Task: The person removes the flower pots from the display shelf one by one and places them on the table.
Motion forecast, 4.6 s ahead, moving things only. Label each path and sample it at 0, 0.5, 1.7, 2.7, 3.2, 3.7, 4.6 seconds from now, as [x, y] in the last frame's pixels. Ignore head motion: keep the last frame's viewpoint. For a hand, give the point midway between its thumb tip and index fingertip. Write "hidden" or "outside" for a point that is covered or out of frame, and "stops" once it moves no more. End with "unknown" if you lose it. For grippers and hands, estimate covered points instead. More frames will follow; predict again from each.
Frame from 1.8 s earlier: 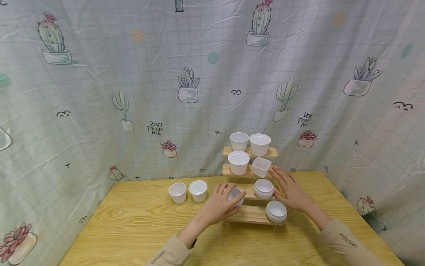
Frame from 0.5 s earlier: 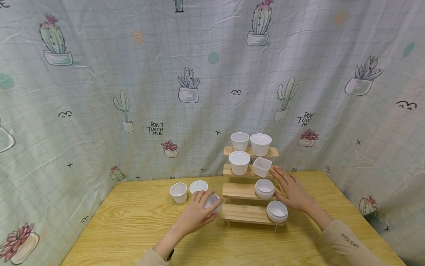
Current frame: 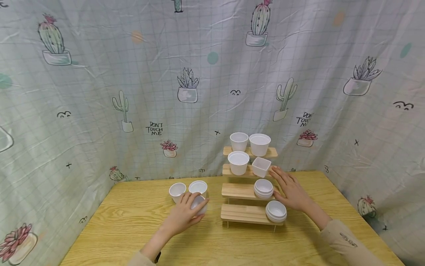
small round white flower pot: [199, 205] [185, 204] [161, 196] stops
left hand: [206, 208] [191, 207] [167, 196] stops

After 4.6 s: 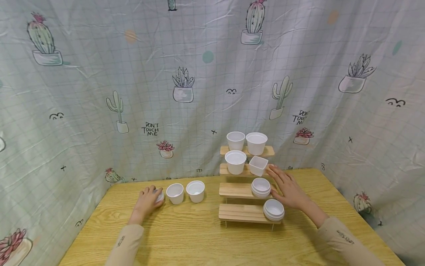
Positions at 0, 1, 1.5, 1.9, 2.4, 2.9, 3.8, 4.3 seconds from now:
left hand: [161, 195] [162, 198] [180, 199] [191, 203] [210, 210] [235, 217] [270, 218] [278, 218]

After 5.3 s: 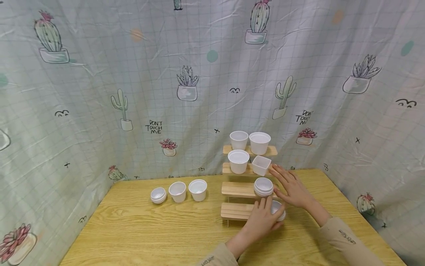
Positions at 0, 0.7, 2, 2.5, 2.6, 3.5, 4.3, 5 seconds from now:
small round white flower pot: [276, 211] [274, 215] [269, 221] [265, 224] [262, 224] [244, 222] [224, 217] [208, 210]
left hand: [283, 216] [281, 220] [275, 225] [272, 228] [270, 228] [252, 226] [230, 220] [214, 213]

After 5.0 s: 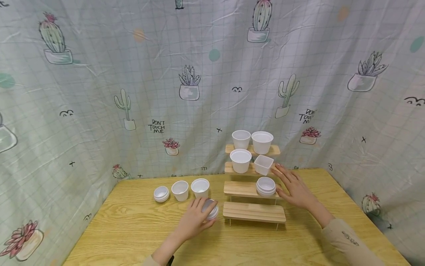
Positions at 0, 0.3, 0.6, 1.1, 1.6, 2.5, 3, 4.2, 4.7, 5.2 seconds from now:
small round white flower pot: [210, 209] [202, 205] [198, 203] [196, 203] [197, 206] [200, 207] stops
left hand: [216, 212] [209, 207] [204, 204] [202, 203] [203, 206] [204, 208] [204, 209] [207, 209] [208, 207] [216, 207]

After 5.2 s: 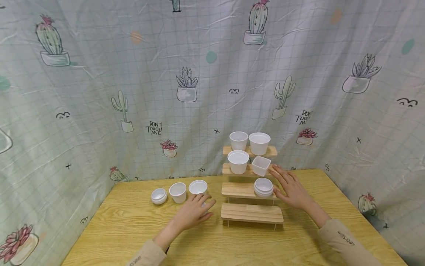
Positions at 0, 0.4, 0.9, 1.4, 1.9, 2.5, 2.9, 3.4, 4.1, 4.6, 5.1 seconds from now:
left hand: [214, 208] [221, 209] [233, 205] [246, 202] [257, 198] [265, 195] [267, 194] [271, 192] [270, 192] [271, 195] [271, 198]

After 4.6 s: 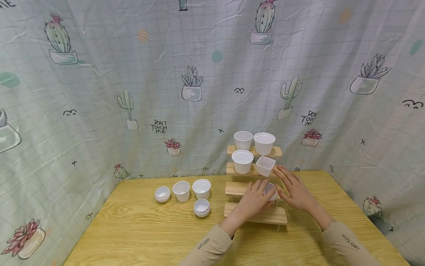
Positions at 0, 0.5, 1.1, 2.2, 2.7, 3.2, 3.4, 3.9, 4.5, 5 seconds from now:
small round white flower pot: [268, 192] [268, 195] [265, 198] [243, 203] [230, 206] [213, 207] [207, 208] [195, 206] [182, 204] [180, 205]
left hand: [275, 195] [275, 198] [272, 202] [250, 207] [238, 210] [220, 211] [214, 211] [201, 208] [189, 205] [186, 207]

